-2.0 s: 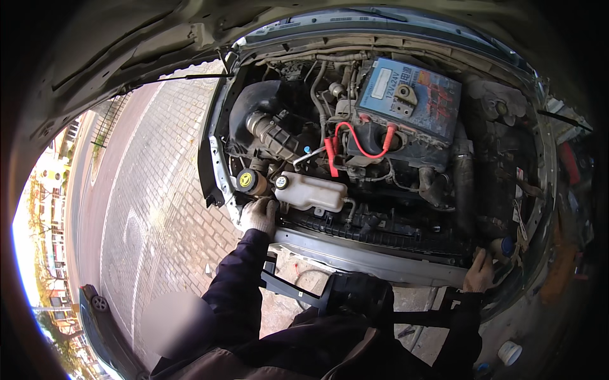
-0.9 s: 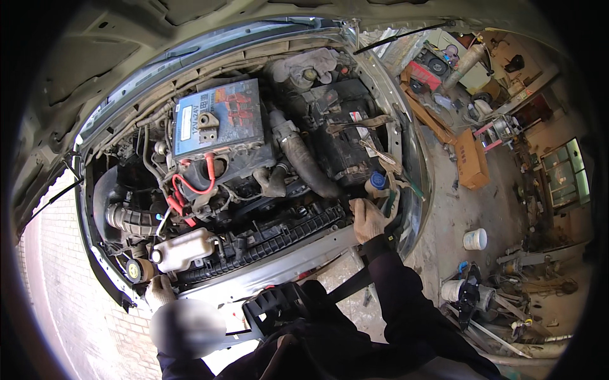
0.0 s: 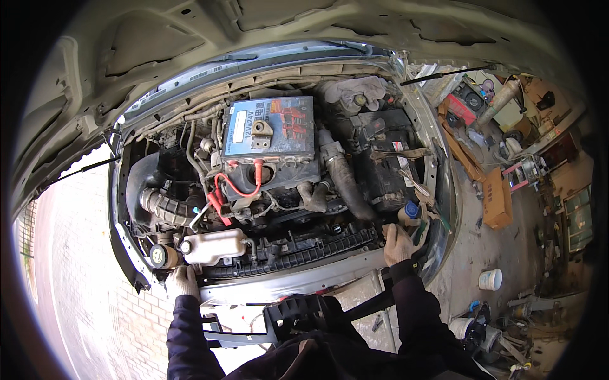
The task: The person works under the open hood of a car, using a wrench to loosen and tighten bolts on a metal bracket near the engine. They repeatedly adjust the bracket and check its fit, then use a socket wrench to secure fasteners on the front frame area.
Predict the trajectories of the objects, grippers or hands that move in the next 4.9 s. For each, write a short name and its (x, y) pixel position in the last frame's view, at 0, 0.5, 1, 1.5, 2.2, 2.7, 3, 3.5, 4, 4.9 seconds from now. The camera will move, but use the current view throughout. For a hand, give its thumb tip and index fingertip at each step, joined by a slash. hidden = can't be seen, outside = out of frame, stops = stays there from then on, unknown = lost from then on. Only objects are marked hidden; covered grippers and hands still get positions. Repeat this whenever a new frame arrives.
left hand: (190, 267)/(189, 271) (177, 268)/(176, 267) (151, 300)/(155, 293) (166, 293)/(165, 306) (169, 275)/(158, 287) (156, 265)/(148, 279) (155, 259)/(145, 266) (161, 265)/(151, 268) (163, 266)/(153, 270) (166, 267)/(157, 271)
right hand: (392, 226)/(386, 229) (423, 219)/(399, 219) (414, 216)/(399, 217) (400, 216)/(401, 222) (396, 214)/(396, 218) (385, 218)/(381, 217) (376, 221)/(375, 218) (395, 219)/(384, 222) (360, 242)/(369, 247) (348, 251)/(357, 253)

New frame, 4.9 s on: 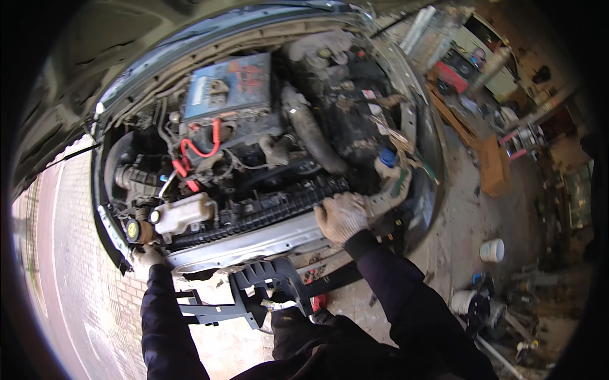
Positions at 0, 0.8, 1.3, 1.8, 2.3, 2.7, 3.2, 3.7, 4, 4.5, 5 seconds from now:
small metal bracket with rubber bushing: (218, 91) (218, 91) (227, 92) (261, 109) (367, 188) (361, 190) (360, 195) (357, 189) (354, 185) stops
left hand: (145, 243)/(137, 249) (150, 244)/(142, 249) (152, 246)/(142, 252) (148, 248)/(141, 253) (200, 236)/(183, 224) (353, 192)/(342, 178) (346, 193)/(344, 187) (337, 191)/(331, 180) (320, 188)/(308, 179) (329, 198)/(325, 192) (330, 197)/(326, 194)
right hand: (318, 208)/(330, 210) (310, 192)/(318, 185) (217, 105)/(227, 83) (272, 118)/(266, 103) (374, 195)/(364, 178) (364, 204)/(358, 181) (368, 207)/(353, 189) (360, 190)/(351, 184) (361, 183)/(350, 178) stops

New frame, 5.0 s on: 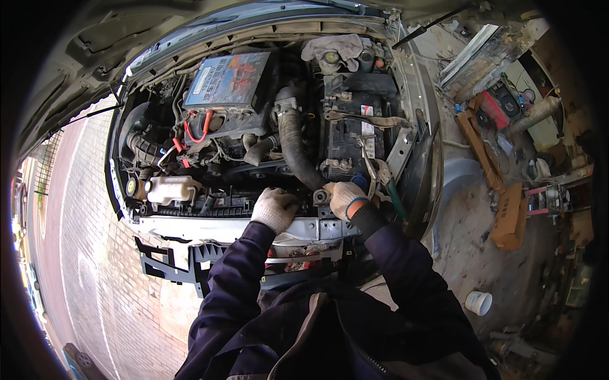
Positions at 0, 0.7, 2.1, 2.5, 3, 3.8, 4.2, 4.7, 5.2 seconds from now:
small metal bracket with rubber bushing: (322, 198) (324, 209) (322, 216) (335, 220) hidden hidden (337, 224) (331, 218) (328, 212)
small metal bolt: hidden hidden hidden hidden hidden (230, 18) (295, 93) (338, 217) (332, 217)
left hand: (296, 206)/(294, 201) (306, 214)/(295, 212) (330, 230)/(324, 207) (338, 237)/(326, 212) (343, 236)/(335, 217) (335, 232)/(338, 215) (338, 241)/(329, 214) (330, 233)/(321, 204) (328, 229)/(322, 197)
right hand: (332, 197)/(325, 191) (334, 207)/(323, 199) (325, 212)/(321, 201) (313, 169)/(310, 158) (239, 26)/(241, 25) (230, 19)/(233, 19) (296, 98)/(292, 85) (343, 221)/(341, 215) (339, 222)/(336, 217)

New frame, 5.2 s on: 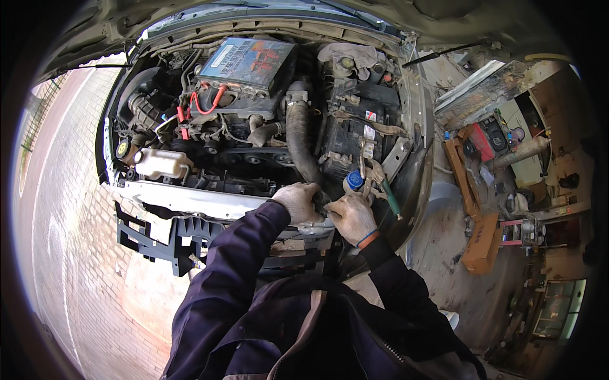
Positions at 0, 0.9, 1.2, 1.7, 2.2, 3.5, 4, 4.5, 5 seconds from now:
left hand: (319, 220)/(317, 188) (322, 218)/(317, 194) (322, 218)/(317, 195) (321, 218)/(316, 194) (320, 218)/(316, 195) (319, 218)/(314, 193) (319, 218)/(313, 196) (322, 222)/(319, 200) (330, 236)/(325, 199)
right hand: (332, 213)/(329, 208) (330, 215)/(337, 213) (328, 215)/(337, 213) (327, 215)/(334, 214) (330, 219)/(334, 214) (329, 218)/(329, 215) (329, 217)/(334, 215) (330, 222)/(341, 223) (312, 58)/(315, 54)

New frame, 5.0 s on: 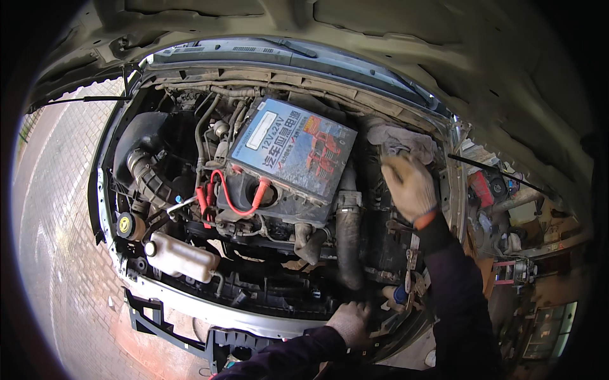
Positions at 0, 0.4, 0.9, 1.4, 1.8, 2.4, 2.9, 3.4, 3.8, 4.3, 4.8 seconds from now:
small metal bolt: hidden hidden hidden hidden hidden hidden hidden (247, 61) (257, 56) (330, 160) (381, 304)
left hand: (372, 339)/(366, 303) (369, 331)/(370, 310) (370, 330)/(372, 308) (367, 333)/(371, 307) (367, 332)/(371, 307) (368, 332)/(371, 311) (378, 327)/(377, 317) (386, 326)/(384, 323) (382, 321)/(380, 317) (370, 330)/(365, 310) (362, 325)/(357, 303)
right hand: (385, 168)/(386, 159) (328, 65)/(346, 68) (342, 69)/(347, 70) (348, 65)/(346, 66) (357, 69)/(358, 69) (302, 72)/(302, 66) (269, 63)/(267, 54) (246, 66)/(249, 54) (260, 57)/(257, 52) (340, 165)/(332, 152) (386, 302)/(381, 294)

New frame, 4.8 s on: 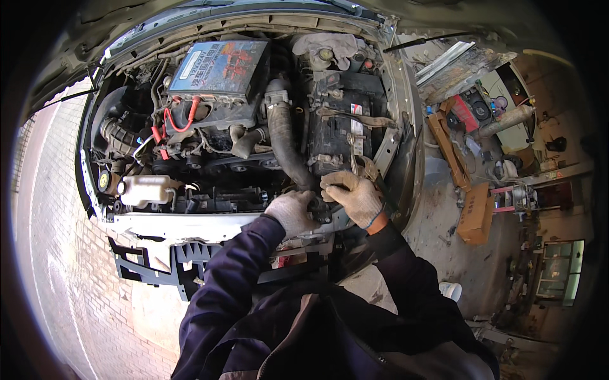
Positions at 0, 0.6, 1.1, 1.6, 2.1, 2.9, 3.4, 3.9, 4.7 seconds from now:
small metal bolt: (324, 190) (315, 215) (315, 213) (317, 210) (318, 214) (315, 213) (315, 213) (310, 212) (314, 215)
left hand: (317, 224)/(309, 201) (313, 221)/(309, 190) (316, 222)/(309, 194) (317, 220)/(310, 197) (308, 212)/(310, 190) (308, 207)/(309, 191) (308, 207)/(308, 191) (301, 204)/(307, 188) (278, 199)/(277, 184)
right hand: (327, 187)/(322, 179) (323, 216)/(318, 213) (322, 215)/(318, 211) (322, 215)/(323, 209) (322, 217)/(323, 214) (319, 219)/(321, 216) stops

